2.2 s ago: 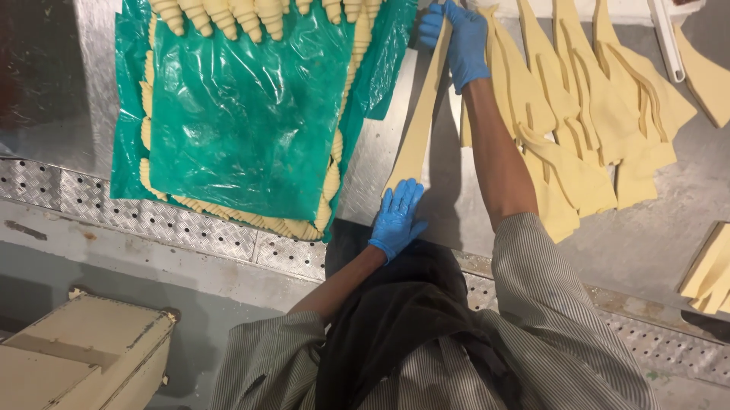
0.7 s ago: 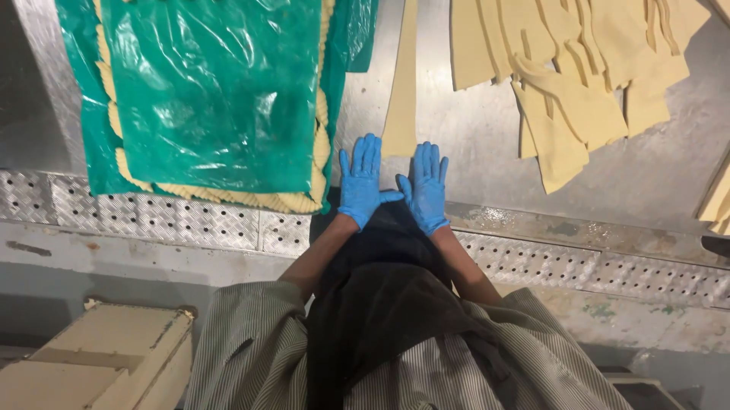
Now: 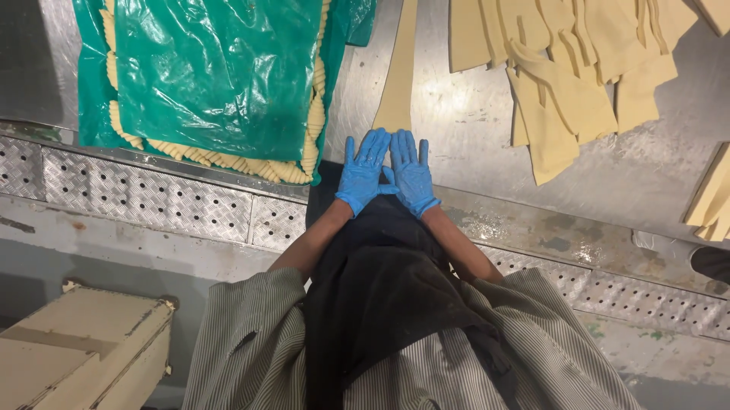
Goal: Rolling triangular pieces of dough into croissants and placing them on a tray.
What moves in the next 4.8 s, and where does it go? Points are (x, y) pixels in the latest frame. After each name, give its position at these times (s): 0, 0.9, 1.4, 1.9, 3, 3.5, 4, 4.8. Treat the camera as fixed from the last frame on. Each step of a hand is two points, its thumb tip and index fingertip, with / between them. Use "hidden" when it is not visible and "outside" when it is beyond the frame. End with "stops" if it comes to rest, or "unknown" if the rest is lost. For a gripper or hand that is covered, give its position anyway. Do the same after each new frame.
dough triangle rolled into a croissant: (399, 82) (398, 87) (399, 83) (399, 77) (402, 100) (403, 101) (400, 100) (405, 92)
left hand: (398, 191)/(386, 136) (401, 177)/(392, 121) (403, 167)/(394, 108) (407, 156)/(397, 96) (393, 119)/(398, 103) (394, 118)/(396, 107) (395, 116)/(398, 101) (391, 103)/(415, 72)
right hand: (385, 168)/(395, 135) (386, 151)/(396, 119) (387, 141)/(397, 108) (388, 132)/(398, 96) (400, 123)/(403, 106) (399, 123)/(402, 105) (396, 123)/(400, 99) (399, 110)/(405, 85)

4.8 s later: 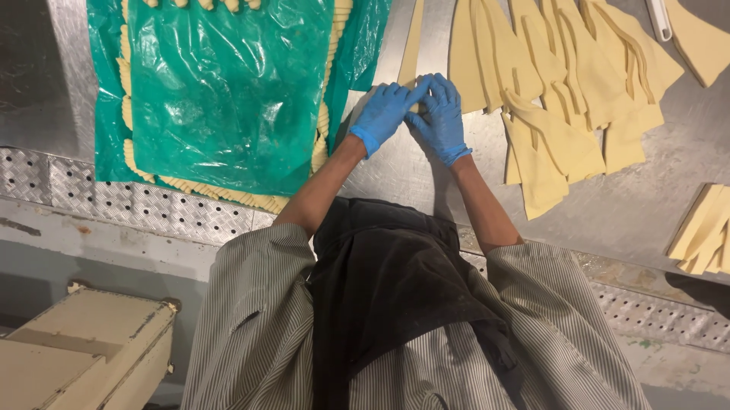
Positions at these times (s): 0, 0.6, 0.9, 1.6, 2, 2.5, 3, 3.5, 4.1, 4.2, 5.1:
dough triangle rolled into a croissant: (413, 100) (437, 128) (453, 152) (468, 172) (470, 172) (473, 182) (474, 178) (475, 178) stops
left hand: (398, 110)/(424, 81) (421, 122)/(436, 115) (440, 153)/(450, 129) (458, 177)/(470, 151) (455, 175)/(465, 146) (461, 187)/(473, 154) (463, 187)/(470, 157) (463, 190)/(474, 158) (466, 190)/(479, 159) (462, 188)/(474, 157) (467, 193)/(479, 158)
right hand: (407, 117)/(414, 93) (439, 137)/(443, 79) (455, 165)/(459, 101) (473, 190)/(484, 120) (475, 192)/(486, 122) (477, 195)/(488, 127) (478, 197)/(491, 132) (484, 193)/(498, 127) (487, 191)/(504, 126) (492, 188)/(509, 125) (490, 185)/(509, 125)

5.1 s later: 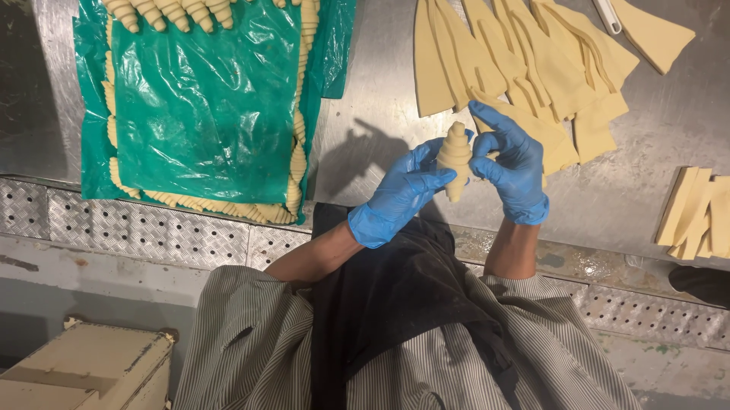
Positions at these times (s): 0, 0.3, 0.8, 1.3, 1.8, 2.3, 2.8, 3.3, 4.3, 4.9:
dough triangle rolled into a croissant: (455, 159) (456, 158) (458, 154) (448, 134) (328, 54) outside outside outside stops
dough triangle rolled into a croissant: (547, 138) (547, 138) (547, 138) (547, 138) (547, 138) (547, 138) (547, 138) (547, 138) (515, 134) (494, 127)
flat dough triangle: hidden hidden hidden hidden hidden hidden hidden hidden (511, 143) (486, 141)
left hand: (448, 174)/(456, 141) (448, 173)/(454, 143) (447, 167)/(453, 140) (434, 145)/(439, 123) (305, 77)/(291, 56) (262, 26)/outside (265, 21)/outside (343, 102)/(343, 80) (430, 184)/(436, 161) (492, 136)/(478, 138)
right hand: (467, 163)/(478, 106) (468, 160)/(479, 106) (475, 152)/(485, 102) (465, 129)/(467, 88) (332, 51)/(339, 63) outside outside (467, 130)/(472, 123) (528, 141)/(531, 147) (487, 143)/(492, 132)

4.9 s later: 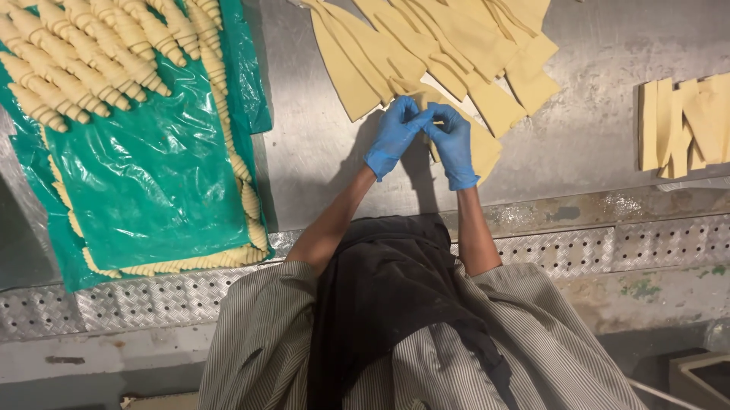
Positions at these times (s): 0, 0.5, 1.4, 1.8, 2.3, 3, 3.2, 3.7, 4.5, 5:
dough triangle rolled into a croissant: (427, 102) (414, 107) (375, 122) (336, 138) (300, 135) (303, 131) (304, 127) (297, 103) (312, 106) (312, 106)
flat dough triangle: (436, 114) (427, 118) (459, 103) (435, 82) stops
left hand: (427, 112)/(416, 118) (423, 122)/(405, 127) (355, 126)/(359, 119) (325, 140)/(330, 128) (294, 166)/(293, 156) (353, 178)/(323, 150) (354, 178)/(326, 150) (350, 172)/(322, 142) (343, 171)/(305, 145) (356, 187)/(316, 147)
right hand: (427, 120)/(429, 107) (424, 120)/(420, 114) (487, 98)/(474, 90) (400, 127)/(370, 160) (286, 72)/(276, 77) (285, 92)/(279, 98) (279, 74)/(272, 86) outside/(248, 9) (306, 27)/(298, 23) (347, 168)/(355, 132)

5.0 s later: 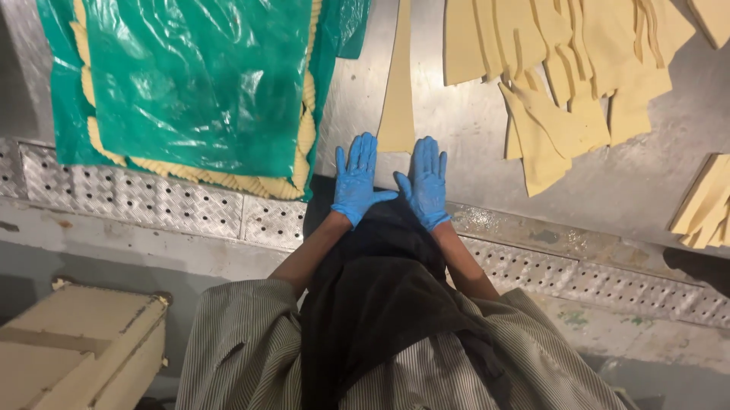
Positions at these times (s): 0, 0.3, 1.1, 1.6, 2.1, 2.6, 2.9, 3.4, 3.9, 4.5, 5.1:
dough triangle rolled into a croissant: (398, 96) (398, 96) (382, 102) (379, 98) (376, 87) (374, 80) (382, 100) (387, 98) (379, 98) (381, 97) (395, 101)
left hand: (396, 196)/(372, 139) (393, 205)/(377, 151) (392, 190)/(379, 135) (394, 177)/(380, 120) (392, 163)/(377, 105) (395, 153)/(377, 93) (377, 121)/(381, 96) (383, 108)/(384, 94) (373, 109)/(377, 93) (374, 105)/(380, 86) (388, 96)/(395, 83)
right hand: (394, 173)/(420, 140) (384, 184)/(390, 149) (378, 164)/(386, 132) (378, 150)/(385, 118) (373, 141)/(381, 105) (379, 128)/(380, 93) (388, 115)/(385, 98) (389, 113)/(390, 90) (381, 112)/(380, 92) (381, 107)/(379, 87) (394, 116)/(419, 48)

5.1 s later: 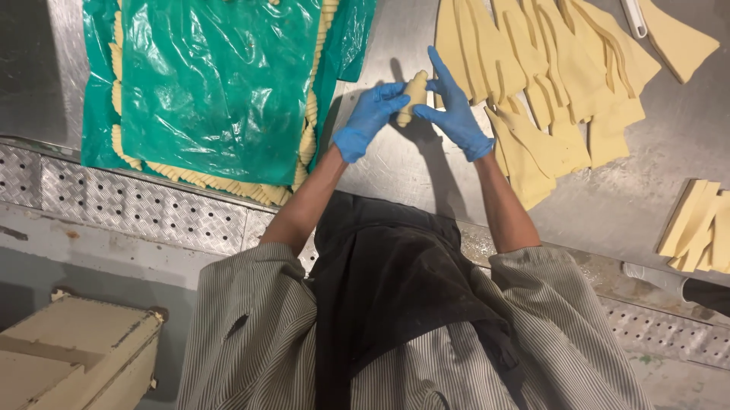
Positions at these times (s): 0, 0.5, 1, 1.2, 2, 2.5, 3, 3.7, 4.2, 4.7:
dough triangle rolled into a croissant: (413, 98) (440, 139) (456, 162) (458, 166) (464, 175) (469, 177) stops
left hand: (405, 99)/(412, 88) (433, 139)/(439, 115) (452, 169)/(461, 139) (451, 176)/(460, 144) (456, 187)/(468, 152) (456, 187)/(466, 155) (461, 191)/(469, 160) stops
right hand: (412, 111)/(438, 48) (447, 156)/(450, 91) (461, 180)/(471, 109) (469, 182)/(479, 112) (481, 190)/(493, 119) (483, 191)/(496, 123) (479, 191)/(494, 129) (486, 185)/(502, 126) (484, 182)/(500, 126) (491, 176)/(508, 123)

